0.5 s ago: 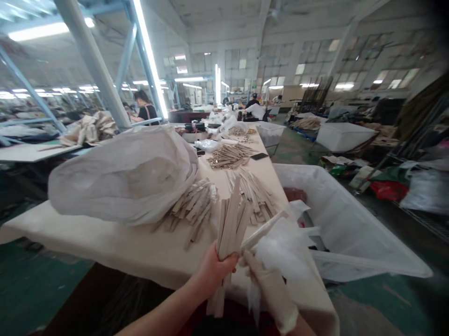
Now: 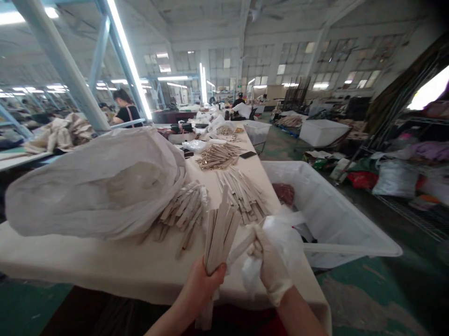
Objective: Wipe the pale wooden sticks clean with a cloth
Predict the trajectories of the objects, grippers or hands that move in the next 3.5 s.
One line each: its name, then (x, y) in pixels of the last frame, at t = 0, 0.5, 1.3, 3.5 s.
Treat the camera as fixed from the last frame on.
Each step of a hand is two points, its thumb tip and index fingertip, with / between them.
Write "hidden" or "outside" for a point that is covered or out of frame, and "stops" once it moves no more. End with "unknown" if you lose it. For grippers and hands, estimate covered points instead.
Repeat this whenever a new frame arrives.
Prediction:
thin white cloth: (277, 245) (263, 265) (242, 284) (270, 253)
bundle of pale wooden sticks: (217, 247) (228, 238) (242, 225) (215, 247)
right hand: (248, 238)/(243, 247) (252, 243)/(243, 238) (228, 277)/(227, 279) (251, 241)/(249, 248)

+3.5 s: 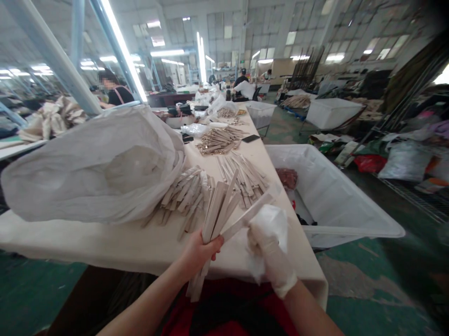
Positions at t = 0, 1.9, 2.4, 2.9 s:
thin white cloth: (269, 233) (264, 225) (258, 232) (260, 228)
bundle of pale wooden sticks: (214, 229) (198, 205) (223, 214) (220, 209)
left hand: (224, 239)/(219, 243) (205, 216)/(204, 219) (226, 237)/(221, 236) (228, 234)/(222, 235)
right hand: (251, 222)/(248, 229) (245, 218)/(239, 218) (240, 222)/(236, 223) (237, 228)/(229, 229)

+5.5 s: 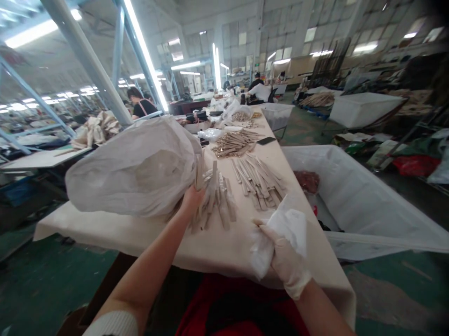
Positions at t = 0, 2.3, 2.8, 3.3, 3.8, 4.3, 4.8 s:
thin white cloth: (282, 233) (291, 229) (273, 226) (277, 231) (281, 236) (270, 241) (264, 244)
bundle of pale wooden sticks: (199, 179) (232, 234) (242, 224) (236, 232) (200, 186) (249, 217) (246, 215)
left hand: (207, 190)/(205, 193) (229, 247)/(221, 249) (245, 242)/(238, 245) (245, 250)/(237, 254) (206, 194)/(205, 199) (255, 234)/(251, 236) (249, 230)/(244, 234)
right hand: (261, 225)/(257, 217) (266, 227)/(273, 242) (261, 229)/(259, 232) unknown

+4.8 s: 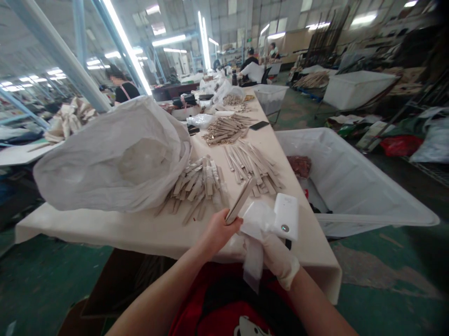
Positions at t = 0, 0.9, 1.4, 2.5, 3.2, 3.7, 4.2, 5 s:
thin white cloth: (256, 233) (259, 234) (255, 239) (253, 252) (253, 248) (287, 210) (294, 207) (294, 214)
bundle of pale wooden sticks: (238, 204) (242, 212) (237, 204) (219, 204) (226, 202) (235, 215) (252, 231) (239, 235)
left hand: (241, 220)/(236, 224) (248, 231)/(242, 233) (246, 219)/(237, 221) (230, 188)/(225, 194) (238, 187)/(235, 195) (244, 199)/(250, 210) (263, 237)/(257, 242) (253, 238)/(245, 246)
right hand: (246, 228)/(241, 227) (254, 218)/(245, 218) (243, 232)/(243, 239) (248, 240)/(246, 251) (240, 247)/(240, 264) (289, 196)/(288, 208) (288, 196)/(283, 202) (286, 209)/(281, 205)

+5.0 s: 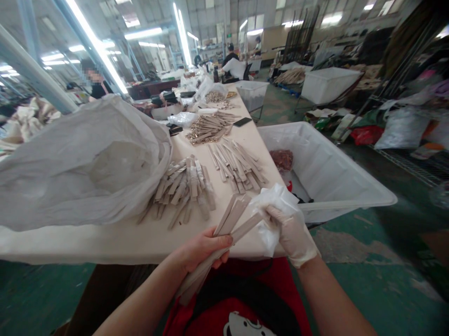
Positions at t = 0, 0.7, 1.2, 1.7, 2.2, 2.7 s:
thin white cloth: (274, 209) (269, 217) (259, 220) (256, 219) (253, 221) (250, 229)
bundle of pale wooden sticks: (221, 238) (226, 229) (220, 220) (194, 201) (221, 203) (237, 209)
left hand: (234, 239)/(227, 247) (237, 238)/(230, 238) (227, 235)/(220, 239) (201, 212)/(198, 218) (222, 220)/(219, 222) (239, 228)/(237, 229)
right hand: (266, 206)/(262, 201) (251, 214)/(245, 219) (251, 207)/(242, 214) (241, 209)/(235, 210) (243, 213)/(237, 210) (241, 218)/(237, 212)

